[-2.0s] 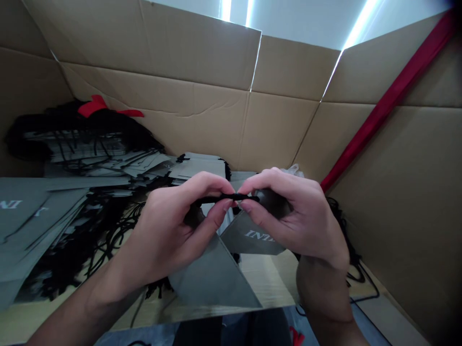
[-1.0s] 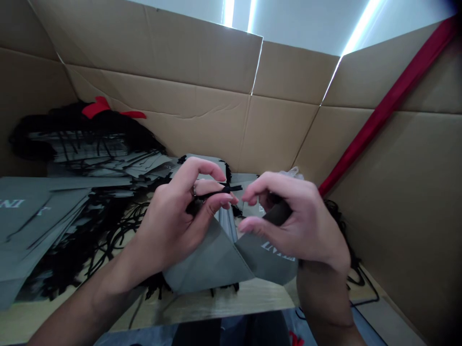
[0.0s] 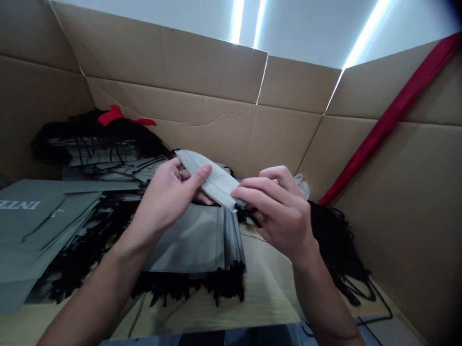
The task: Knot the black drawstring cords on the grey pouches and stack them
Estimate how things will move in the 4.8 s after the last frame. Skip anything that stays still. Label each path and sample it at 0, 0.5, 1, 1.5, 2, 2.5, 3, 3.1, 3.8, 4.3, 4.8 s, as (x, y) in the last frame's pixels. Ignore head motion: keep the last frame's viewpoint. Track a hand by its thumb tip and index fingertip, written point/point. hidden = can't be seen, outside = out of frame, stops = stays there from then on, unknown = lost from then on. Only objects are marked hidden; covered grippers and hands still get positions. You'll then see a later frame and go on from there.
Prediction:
grey INTEX drawstring pouch: (209, 180) (246, 291) (253, 274) (244, 293) (249, 296) (248, 304) (245, 311) (238, 315) (248, 314) (243, 298) (248, 300)
bunch of grey INTEX pouches: hidden hidden hidden (267, 237) (270, 222) (275, 221) (271, 224) (272, 226) (276, 227) (281, 224) (278, 237)
left hand: (215, 163)/(203, 164) (247, 217)/(253, 214) (242, 209)/(246, 207) (240, 208)/(250, 208) (235, 212)/(249, 217) (237, 215)/(248, 216) (237, 221)/(239, 225) (237, 223)/(239, 226) (239, 227)/(243, 228) (257, 219)/(249, 205) (256, 225)/(247, 207)
right hand: (248, 201)/(232, 200) (234, 230)/(249, 228) (248, 209)/(255, 204) (255, 212)/(254, 209) (256, 218)/(254, 216) (253, 211)/(254, 208) (255, 223)/(254, 221) (254, 226)/(255, 223) (255, 226)/(257, 223) (253, 212)/(257, 206) (251, 213)/(248, 207)

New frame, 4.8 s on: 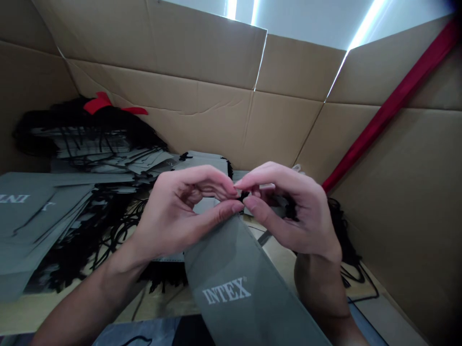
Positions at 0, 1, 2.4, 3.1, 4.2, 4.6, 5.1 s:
grey INTEX drawstring pouch: (238, 288) (217, 282) (214, 283) (220, 278) (219, 294) (215, 302) (233, 272)
bunch of grey INTEX pouches: (271, 226) (260, 254) (262, 253) (259, 235) (266, 252) (262, 279) (280, 243)
left hand: (249, 214)/(239, 197) (241, 223)/(234, 235) (238, 213)/(230, 231) (246, 215)/(234, 228) (255, 223)/(242, 241) (240, 235)/(235, 263) (226, 184)/(220, 208)
right hand: (244, 202)/(240, 196) (233, 238)/(242, 221) (230, 244)/(238, 213) (228, 218)/(233, 212) (238, 253)/(238, 223) (247, 250)/(245, 220) (258, 212)/(241, 182)

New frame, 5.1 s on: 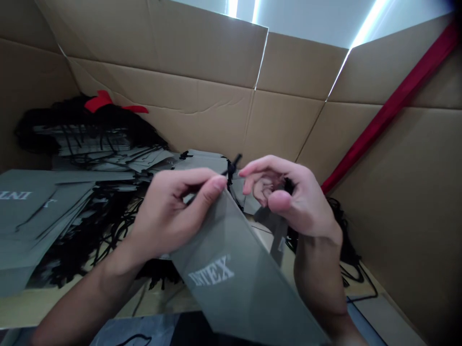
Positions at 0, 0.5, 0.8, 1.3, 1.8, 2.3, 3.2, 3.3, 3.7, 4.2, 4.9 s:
grey INTEX drawstring pouch: (231, 269) (223, 220) (225, 218) (229, 261) (233, 265) (215, 259) (210, 244) (213, 250) (216, 246) (216, 243) (214, 236)
bunch of grey INTEX pouches: (278, 240) (270, 268) (278, 263) (293, 284) (276, 249) (263, 223) (261, 219) (258, 220) (260, 222) (263, 235) (265, 237)
left hand: (224, 181)/(219, 206) (219, 172)/(221, 175) (208, 191)/(188, 208) (199, 214)/(194, 234) (224, 186)/(228, 177) (220, 175)/(226, 170) (219, 178)/(219, 182) (218, 177)/(218, 187) (220, 180)/(220, 191) (226, 184)/(223, 195) (228, 186)/(226, 194)
right hand: (256, 209)/(240, 180) (236, 206)/(264, 213) (237, 202)/(256, 208) (248, 205)/(255, 188) (232, 178)/(236, 175) (249, 181)/(253, 188) (252, 185)/(247, 186) (247, 190)/(242, 193) (243, 191)/(251, 196) (252, 192)/(234, 185) (240, 196)/(237, 192)

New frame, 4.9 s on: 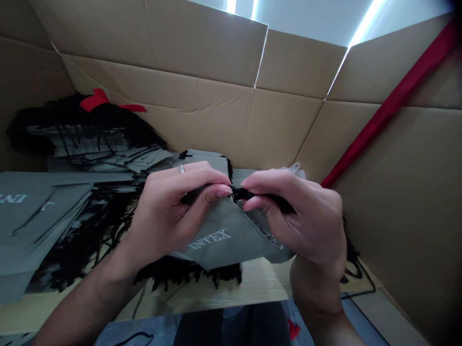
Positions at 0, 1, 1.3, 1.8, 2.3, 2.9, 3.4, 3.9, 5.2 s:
grey INTEX drawstring pouch: (220, 238) (221, 237) (223, 239) (231, 246) (216, 252) (226, 184) (166, 169) hidden (190, 221)
bunch of grey INTEX pouches: (271, 238) (273, 238) (270, 233) (268, 220) (259, 234) (273, 204) (233, 283) hidden (277, 264)
left hand: (233, 188)/(231, 196) (232, 188)/(232, 197) (233, 189)/(232, 197) (236, 191)/(235, 193) (239, 207)/(231, 227) (204, 173)/(202, 181) (186, 201)/(190, 202) (123, 203)/(151, 200) (163, 196)/(180, 198)
right hand: (245, 197)/(243, 194) (242, 198)/(241, 197) (250, 193)/(246, 191) (240, 193)/(243, 192) (231, 200)/(237, 202) (274, 163)/(278, 158) (197, 199)/(213, 214) unknown

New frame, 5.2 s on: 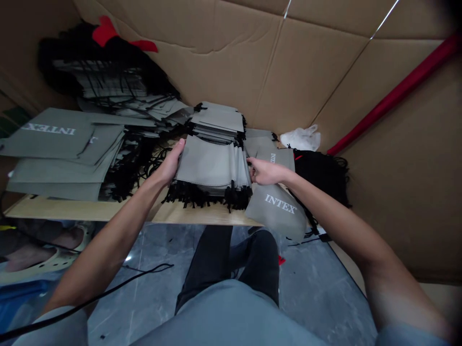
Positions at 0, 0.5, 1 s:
left hand: (186, 136)/(198, 144) (189, 139)/(198, 141) (197, 144)/(194, 136)

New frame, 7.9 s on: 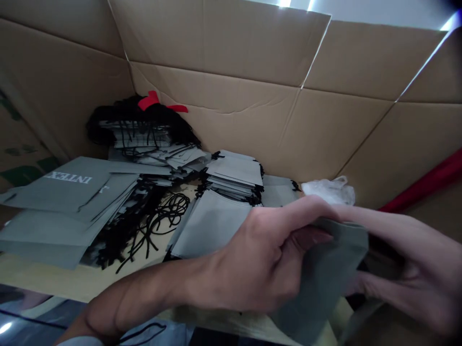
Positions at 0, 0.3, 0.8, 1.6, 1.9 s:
bunch of grey INTEX pouches: hidden hidden (397, 302) (395, 330) (372, 335)
grey INTEX drawstring pouch: (321, 279) (306, 277) (309, 250) (324, 279) (314, 297)
left hand: (312, 238)/(342, 239) (321, 219)/(321, 223) (282, 198)/(282, 198) (303, 240)/(312, 244) (324, 254)/(326, 253)

